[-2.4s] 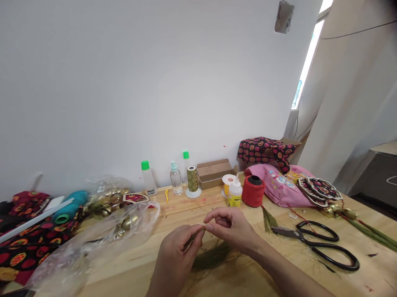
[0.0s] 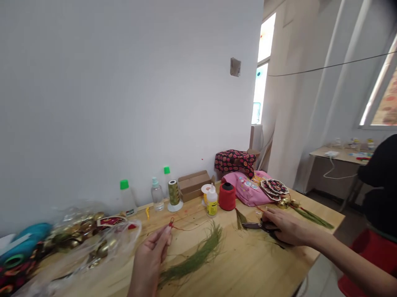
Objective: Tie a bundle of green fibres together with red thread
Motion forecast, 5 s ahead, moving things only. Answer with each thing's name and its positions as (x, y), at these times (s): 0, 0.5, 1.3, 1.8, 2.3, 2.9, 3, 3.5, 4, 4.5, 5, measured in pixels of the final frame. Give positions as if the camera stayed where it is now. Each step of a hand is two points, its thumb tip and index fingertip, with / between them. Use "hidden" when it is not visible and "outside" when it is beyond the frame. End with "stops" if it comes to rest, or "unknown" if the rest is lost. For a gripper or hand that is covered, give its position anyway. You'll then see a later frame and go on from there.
black-handled scissors: (264, 229) (269, 222) (215, 234) (213, 236) (257, 229) (255, 225) stops
small green fibre bundle with red thread: (167, 230) (169, 230) (177, 235) (179, 237) (181, 238) (188, 242) (189, 243) (193, 246) (191, 244) (186, 237) (184, 238)
left hand: (171, 229)/(172, 231) (173, 229)/(174, 228) (181, 233)/(181, 231) (182, 234)/(183, 234) (183, 233)/(186, 239) (192, 236)/(196, 246) (192, 237)/(195, 247) (194, 243)/(197, 255) (193, 240)/(197, 252) (189, 234)/(192, 243) (187, 237)/(189, 245)
right hand: (278, 230)/(265, 227) (277, 220)/(259, 210) (218, 243)/(211, 229) (212, 243)/(212, 230) (266, 225)/(258, 229) (194, 238)/(190, 240) (196, 236)/(192, 240) (199, 244)/(195, 247) (196, 241)/(194, 243) (192, 231)/(190, 230) (191, 228)/(190, 234)

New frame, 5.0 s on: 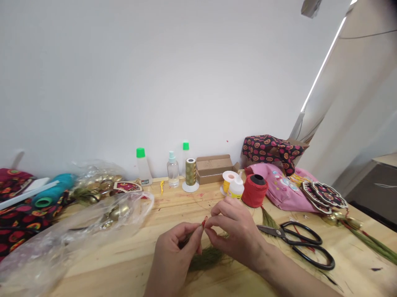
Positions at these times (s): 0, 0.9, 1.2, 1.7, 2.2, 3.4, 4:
left hand: (204, 230)/(205, 239) (198, 222)/(202, 231) (202, 224)/(207, 228) (203, 230)/(205, 234) (205, 229)/(205, 231) (204, 233)/(206, 230) (204, 227)/(207, 238)
right hand: (210, 222)/(208, 228) (214, 221)/(211, 222) (208, 233)/(202, 228) (207, 221)/(207, 224) (208, 228)/(211, 234) (209, 227)/(209, 233) (212, 227)/(210, 232)

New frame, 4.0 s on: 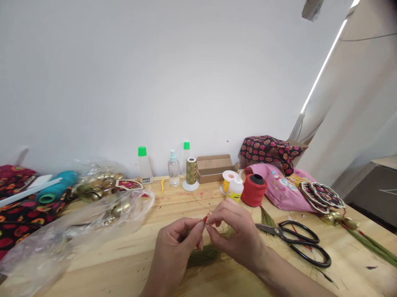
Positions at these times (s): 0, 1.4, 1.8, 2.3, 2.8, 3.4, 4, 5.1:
small green fibre bundle with red thread: (200, 224) (202, 227) (204, 230) (209, 239) (205, 233) (206, 237) (203, 232) (203, 237)
left hand: (204, 224)/(207, 234) (206, 226)/(207, 239) (209, 226)/(212, 232) (215, 238)/(215, 248) (208, 227)/(209, 238) (211, 231)/(212, 242) (207, 225)/(206, 240) (210, 231)/(205, 246)
right hand: (212, 223)/(210, 228) (213, 225)/(211, 230) (213, 224)/(207, 225) (215, 240)/(213, 240) (213, 230)/(214, 230) (211, 234)/(212, 235) (210, 228)/(210, 234) (210, 235)/(212, 235)

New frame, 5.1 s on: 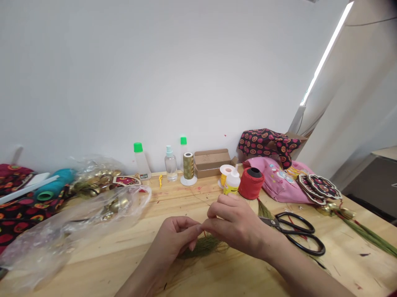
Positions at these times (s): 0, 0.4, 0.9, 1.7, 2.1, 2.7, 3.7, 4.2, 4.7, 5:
small green fibre bundle with red thread: (198, 229) (200, 230) (198, 230) (195, 223) (195, 223) (197, 224) (195, 223) (195, 225) (196, 225) (192, 223)
left hand: (205, 224)/(201, 238) (205, 226)/(198, 243) (203, 223)/(200, 237) (199, 217)/(193, 234) (199, 217)/(196, 230) (202, 219)/(197, 235) (199, 218)/(193, 233) (200, 218)/(194, 234) (200, 218)/(194, 235) (194, 217)/(191, 230)
right hand: (205, 228)/(207, 227) (207, 229)/(214, 233) (208, 221)/(208, 225) (210, 253)/(225, 259) (206, 257)/(221, 264) (205, 259)/(217, 265) (208, 258)/(221, 266) (206, 258)/(217, 264) (205, 260)/(217, 266) (206, 224)/(204, 225)

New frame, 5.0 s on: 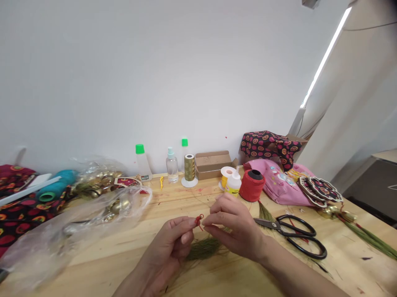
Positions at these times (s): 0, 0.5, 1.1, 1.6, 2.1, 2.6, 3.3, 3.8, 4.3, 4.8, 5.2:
left hand: (196, 219)/(192, 232) (199, 224)/(192, 241) (196, 221)/(196, 228) (196, 222)/(193, 233) (201, 217)/(196, 235) (204, 217)/(201, 236) (204, 218)/(199, 237) (202, 216)/(204, 227) (206, 218)/(206, 233) (202, 214)/(205, 222) (205, 217)/(206, 216)
right hand: (208, 226)/(205, 227) (202, 235)/(201, 237) (207, 223)/(199, 226) (204, 225)/(198, 227) (211, 216)/(207, 221) (212, 216)/(211, 226) (211, 215)/(207, 224) (207, 220)/(202, 218) (210, 218)/(209, 226) (205, 226)/(202, 230) (206, 219)/(202, 221)

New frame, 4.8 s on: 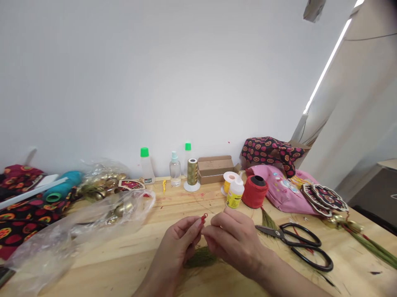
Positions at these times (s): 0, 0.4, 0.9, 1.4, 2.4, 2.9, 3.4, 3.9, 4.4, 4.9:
small green fibre bundle with red thread: (200, 225) (200, 225) (200, 225) (202, 227) (200, 225) (200, 224) (198, 222) (206, 229) (203, 227) (207, 230)
left hand: (206, 220)/(208, 228) (208, 222)/(209, 222) (206, 221)/(209, 222) (207, 222)/(210, 227) (204, 220)/(207, 223) (203, 220)/(206, 227) (202, 219)/(203, 229) (211, 227)/(211, 239) (208, 229)/(208, 233) (212, 232)/(210, 244)
right hand: (208, 232)/(206, 237) (209, 224)/(206, 227) (210, 228)/(210, 234) (210, 228)/(213, 234) (210, 228)/(206, 224) (209, 227)/(206, 229) (207, 234)/(205, 238) (213, 218)/(214, 226) (211, 216)/(212, 223) (212, 221)/(215, 226)

